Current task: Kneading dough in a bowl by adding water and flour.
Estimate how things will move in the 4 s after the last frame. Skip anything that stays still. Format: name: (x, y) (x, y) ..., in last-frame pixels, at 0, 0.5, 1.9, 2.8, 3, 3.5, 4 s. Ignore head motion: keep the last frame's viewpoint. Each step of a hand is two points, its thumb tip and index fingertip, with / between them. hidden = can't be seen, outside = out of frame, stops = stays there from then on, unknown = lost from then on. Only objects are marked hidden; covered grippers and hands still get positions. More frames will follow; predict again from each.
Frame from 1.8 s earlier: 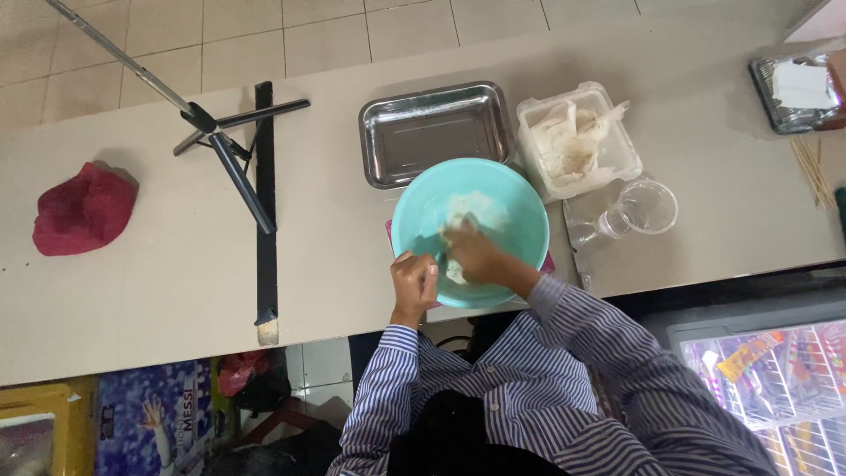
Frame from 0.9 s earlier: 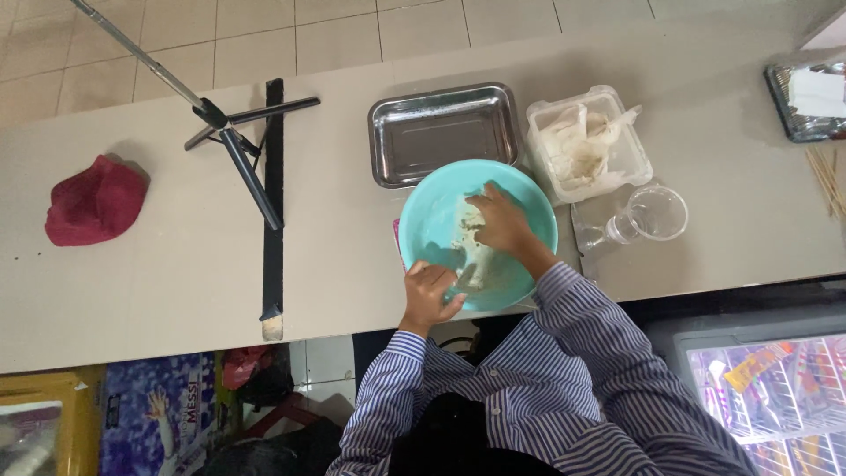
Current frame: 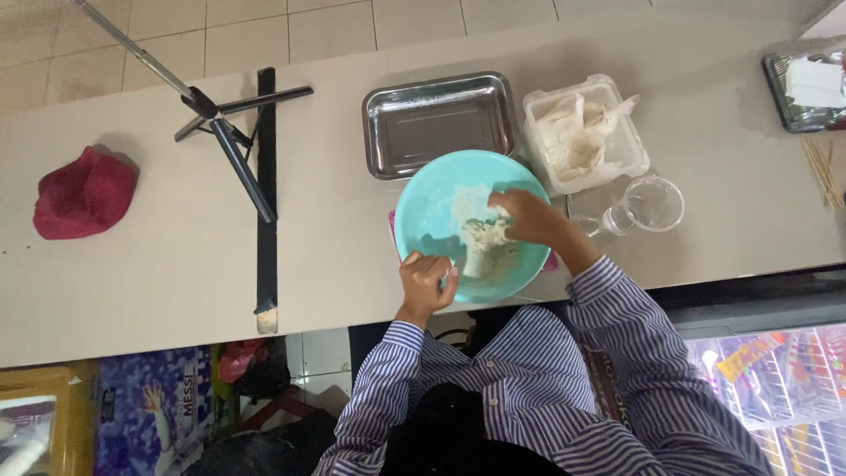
lump of white dough: (484, 242) (477, 244) (474, 246) (481, 218) (476, 221) (478, 239) (484, 231)
left hand: (452, 267)/(447, 273) (454, 265)/(447, 271) (455, 257)/(448, 260) (488, 228)/(473, 209) (481, 229)/(479, 224) (482, 236)/(481, 241) (476, 224)/(489, 221)
right hand: (509, 229)/(486, 213) (485, 230)/(465, 218) (478, 255)/(469, 232) (475, 217)/(505, 181) (476, 228)/(499, 181) (484, 247)/(480, 212) (492, 219)/(502, 193)

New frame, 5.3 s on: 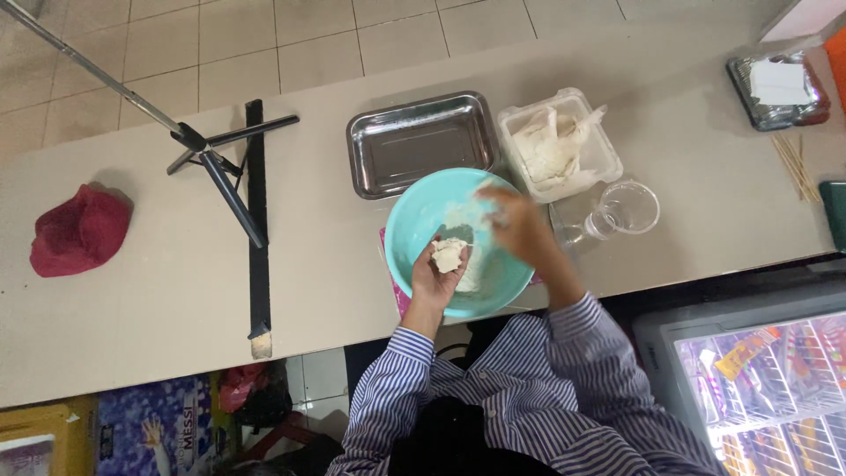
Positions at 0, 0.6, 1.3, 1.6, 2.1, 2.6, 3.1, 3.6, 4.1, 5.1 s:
left hand: (432, 243)/(440, 236) (417, 243)/(426, 232) (432, 239)/(447, 232) (424, 236)/(444, 226) (433, 249)/(442, 234) (424, 243)/(436, 238) (430, 238)/(458, 230) (441, 247)/(444, 231) (460, 245)/(442, 218) (435, 239)/(452, 234)
right hand: (490, 222)/(478, 202) (541, 160)/(545, 156) (568, 135)/(554, 133) (507, 172)/(492, 173) (440, 255)/(424, 244) (456, 258)/(444, 226) (451, 255)/(445, 230) (463, 262)/(461, 231) (462, 257)/(451, 243) (461, 265)/(455, 239)

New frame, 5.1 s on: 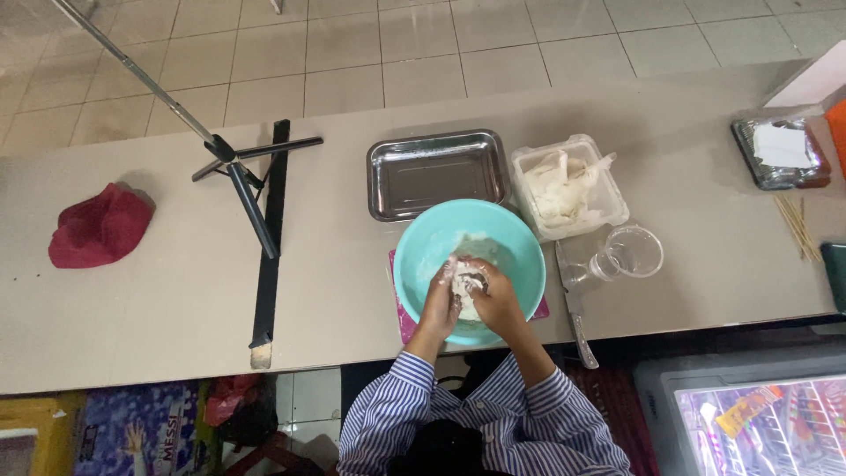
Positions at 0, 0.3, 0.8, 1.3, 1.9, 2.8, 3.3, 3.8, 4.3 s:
lump of white dough: (464, 279) (456, 272) (464, 273) (462, 267) (471, 268) (452, 267) (467, 278) (481, 271) (461, 278)
left hand: (449, 260)/(466, 257) (456, 266)/(460, 259) (444, 259)/(455, 255) (454, 268)/(448, 244) (464, 267)/(449, 239) (448, 264)/(449, 249) (445, 264)/(458, 255) stops
right hand: (472, 287)/(469, 262) (475, 275)/(462, 258) (478, 280)/(471, 262) (484, 270)/(471, 256) (472, 274)/(466, 256) (472, 284)/(482, 274) (478, 285)/(473, 264) (480, 279)/(478, 261) (462, 300)/(466, 259)

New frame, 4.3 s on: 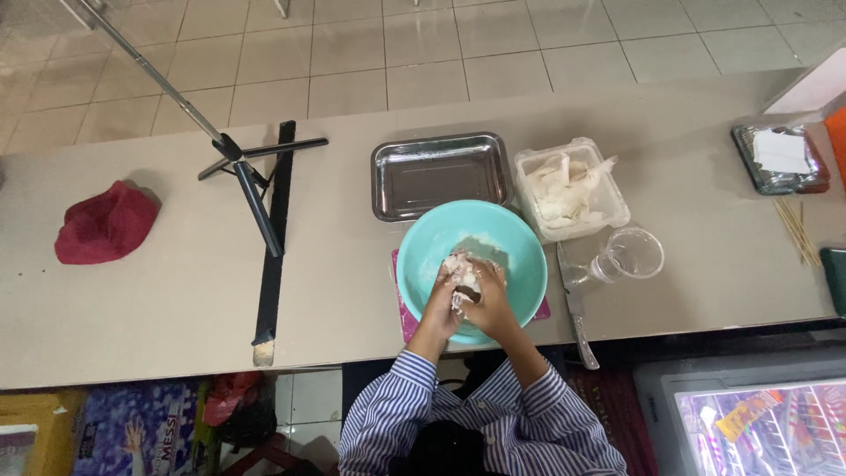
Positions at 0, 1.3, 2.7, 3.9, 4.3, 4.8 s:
lump of white dough: (463, 278) (478, 277) (483, 278) (478, 284) (469, 291) (462, 281)
left hand: (459, 267)/(463, 253) (465, 268)/(459, 243) (481, 271)/(478, 245) (448, 261)/(473, 269) (434, 265)/(454, 276) (429, 271)/(434, 241)
right hand: (463, 300)/(468, 259) (473, 289)/(466, 269) (489, 269)/(482, 260) (484, 278)/(486, 254) (484, 275)/(466, 263) (462, 282)/(460, 280)

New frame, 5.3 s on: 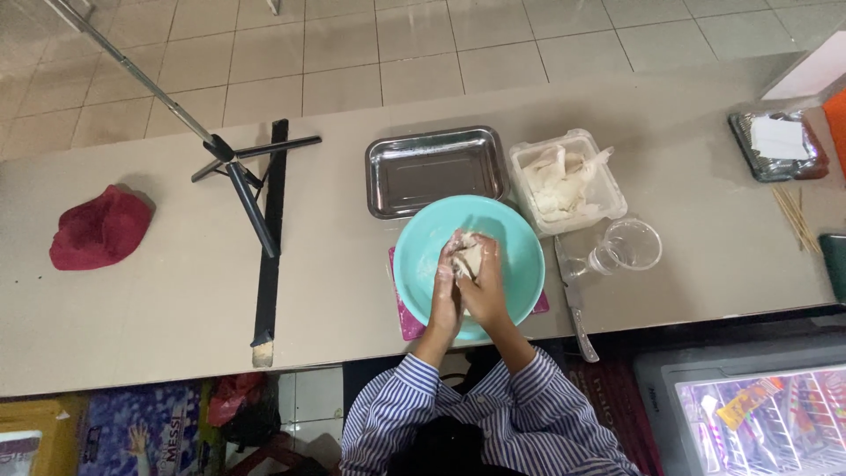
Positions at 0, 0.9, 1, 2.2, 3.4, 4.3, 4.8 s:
lump of white dough: (467, 259) (463, 272) (463, 273) (477, 293) (452, 265) (447, 266) (455, 276)
left hand: (440, 262)/(456, 235) (453, 263)/(468, 257) (452, 265)/(465, 260) (446, 266)/(480, 251) (472, 258)/(466, 251) (421, 256)/(430, 250) (471, 272)/(471, 269)
right hand: (458, 270)/(470, 239) (463, 299)/(452, 257) (463, 300)/(452, 257) (469, 280)/(470, 272) (480, 272)/(495, 227) (465, 291)/(458, 260) (502, 265)/(476, 238)

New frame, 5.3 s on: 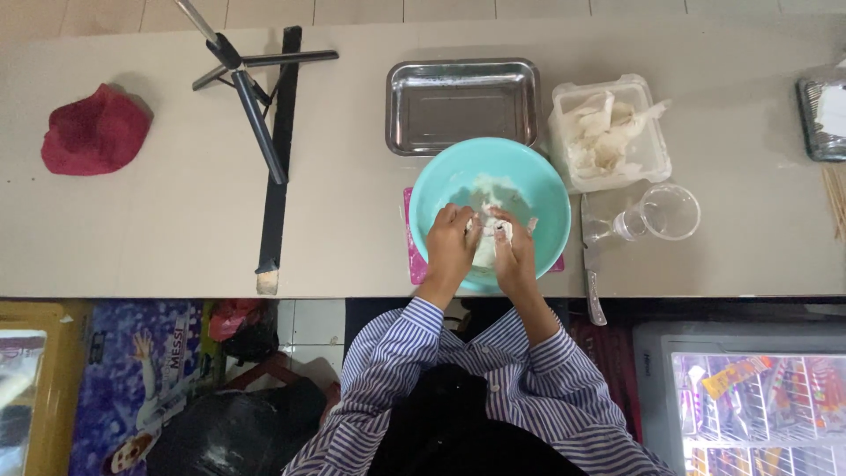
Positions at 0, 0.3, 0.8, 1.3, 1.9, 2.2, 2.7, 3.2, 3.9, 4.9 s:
turquoise plastic bowl: (489, 214) (489, 214) (489, 214) (489, 214) (489, 214) (487, 228) (484, 236) stops
lump of white dough: (481, 230) (461, 220) (474, 229) (470, 231) (481, 233) (478, 240) (479, 248) (478, 238) (485, 243) (471, 241)
left hand: (477, 220)/(473, 215) (464, 208)/(460, 212) (465, 211)/(471, 205) (453, 210)/(467, 206) (475, 219)/(459, 212) (484, 237)/(473, 223) (485, 243)/(470, 228) (470, 213)/(488, 206) (487, 224)/(493, 220) (450, 216)/(475, 191)
right hand: (498, 226)/(493, 208) (507, 223)/(504, 213) (495, 232)/(507, 244) (479, 229)/(484, 204) (475, 242)/(472, 221) (475, 242)/(471, 230) (478, 250)/(474, 240) (482, 240)/(489, 210) (497, 232)/(480, 221) (499, 239)/(476, 212)

